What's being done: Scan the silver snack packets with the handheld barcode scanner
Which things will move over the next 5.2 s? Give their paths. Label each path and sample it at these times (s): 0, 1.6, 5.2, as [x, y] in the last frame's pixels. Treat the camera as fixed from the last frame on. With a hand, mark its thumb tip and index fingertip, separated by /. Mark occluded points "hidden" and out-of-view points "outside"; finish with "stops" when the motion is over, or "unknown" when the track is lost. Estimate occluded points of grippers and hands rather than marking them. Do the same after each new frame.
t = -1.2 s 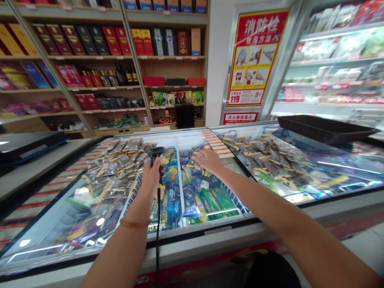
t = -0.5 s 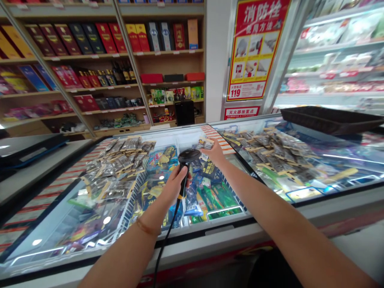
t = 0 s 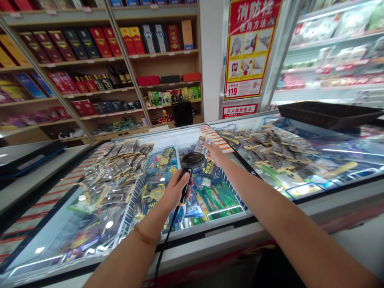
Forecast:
black handheld barcode scanner: [190, 166] [35, 192] [186, 165]
silver snack packet: [204, 144] [122, 166] hidden
left hand: [190, 172]/[190, 178] [40, 184]/[47, 193] [190, 166]/[188, 173]
right hand: [201, 141]/[200, 143] [118, 164]/[123, 161] [196, 143]/[196, 144]

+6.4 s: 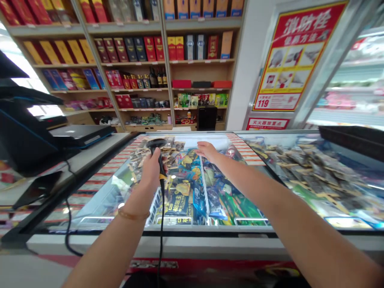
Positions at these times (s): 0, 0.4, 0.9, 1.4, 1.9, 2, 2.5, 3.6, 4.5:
black handheld barcode scanner: [157, 150] [211, 150] [213, 158] [211, 159] [226, 164] [230, 165] [236, 168] [125, 162] [199, 152]
silver snack packet: hidden hidden hidden [224, 155] [238, 147] [244, 147] [238, 149] [193, 144] hidden
left hand: [161, 146]/[161, 155] [217, 148]/[213, 157] [219, 157]/[215, 164] [215, 158]/[213, 165] [232, 165]/[224, 171] [235, 168]/[227, 174] [241, 173]/[232, 178] [130, 160]/[132, 167] [204, 151]/[201, 159]
right hand: [198, 147]/[198, 143] [274, 156]/[271, 153] [273, 150]/[276, 150] [224, 155]/[228, 153] [235, 152]/[237, 147] [237, 150]/[239, 147] [236, 148]/[235, 147] [195, 143]/[196, 142] [249, 153]/[245, 150]

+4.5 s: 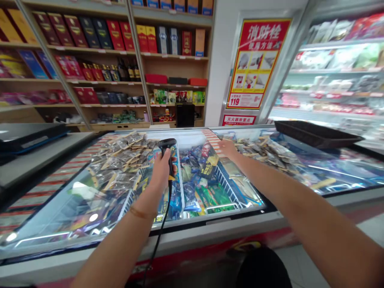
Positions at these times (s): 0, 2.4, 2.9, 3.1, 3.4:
black handheld barcode scanner: [167, 149] [191, 162] [193, 163] [193, 163] [180, 159]
left hand: [171, 147]/[170, 156] [194, 166]/[189, 172] [196, 168]/[191, 175] [196, 168]/[192, 175] [185, 159]/[181, 167]

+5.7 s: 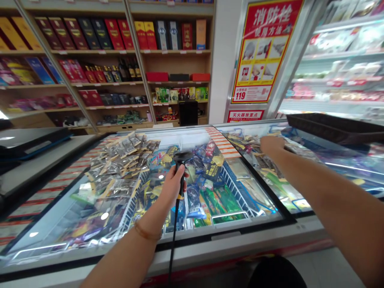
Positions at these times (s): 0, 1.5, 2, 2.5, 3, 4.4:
black handheld barcode scanner: [182, 162] [194, 165] [180, 164] [58, 187] [21, 202] [171, 163]
silver snack packet: hidden [204, 145] [206, 147] [151, 147] [109, 161] hidden
left hand: [186, 163]/[184, 171] [198, 173]/[193, 179] [186, 164]/[183, 172] [62, 184]/[75, 193] [29, 197]/[42, 206] [177, 163]/[175, 172]
right hand: [260, 143]/[260, 143] [203, 143]/[203, 141] [205, 145]/[206, 143] [153, 149]/[155, 146] [111, 160]/[110, 154] [216, 143]/[226, 135]

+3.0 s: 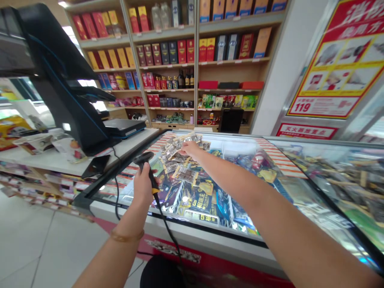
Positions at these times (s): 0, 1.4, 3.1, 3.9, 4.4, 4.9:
black handheld barcode scanner: [145, 163] [236, 163] [213, 158] [140, 164] [223, 155] [234, 161]
silver snack packet: hidden [288, 149] hidden [193, 148] hidden hidden
left hand: [149, 161]/[150, 169] [243, 164]/[235, 172] [219, 158]/[214, 168] [143, 164]/[147, 168] [226, 154]/[224, 162] [240, 162]/[234, 170]
right hand: [180, 149]/[180, 144] [277, 154]/[291, 148] unknown

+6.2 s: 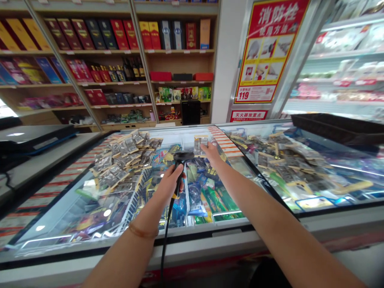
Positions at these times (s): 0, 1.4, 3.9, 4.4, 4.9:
black handheld barcode scanner: [181, 162] [90, 179] [184, 163] [191, 164] [189, 163]
silver snack packet: [201, 146] [186, 148] hidden hidden hidden
left hand: [185, 164]/[182, 172] [95, 176]/[102, 185] [188, 165]/[185, 173] [194, 170]/[190, 176] [192, 168]/[187, 175]
right hand: [200, 144]/[200, 144] [188, 150]/[191, 146] [198, 143]/[199, 144] stops

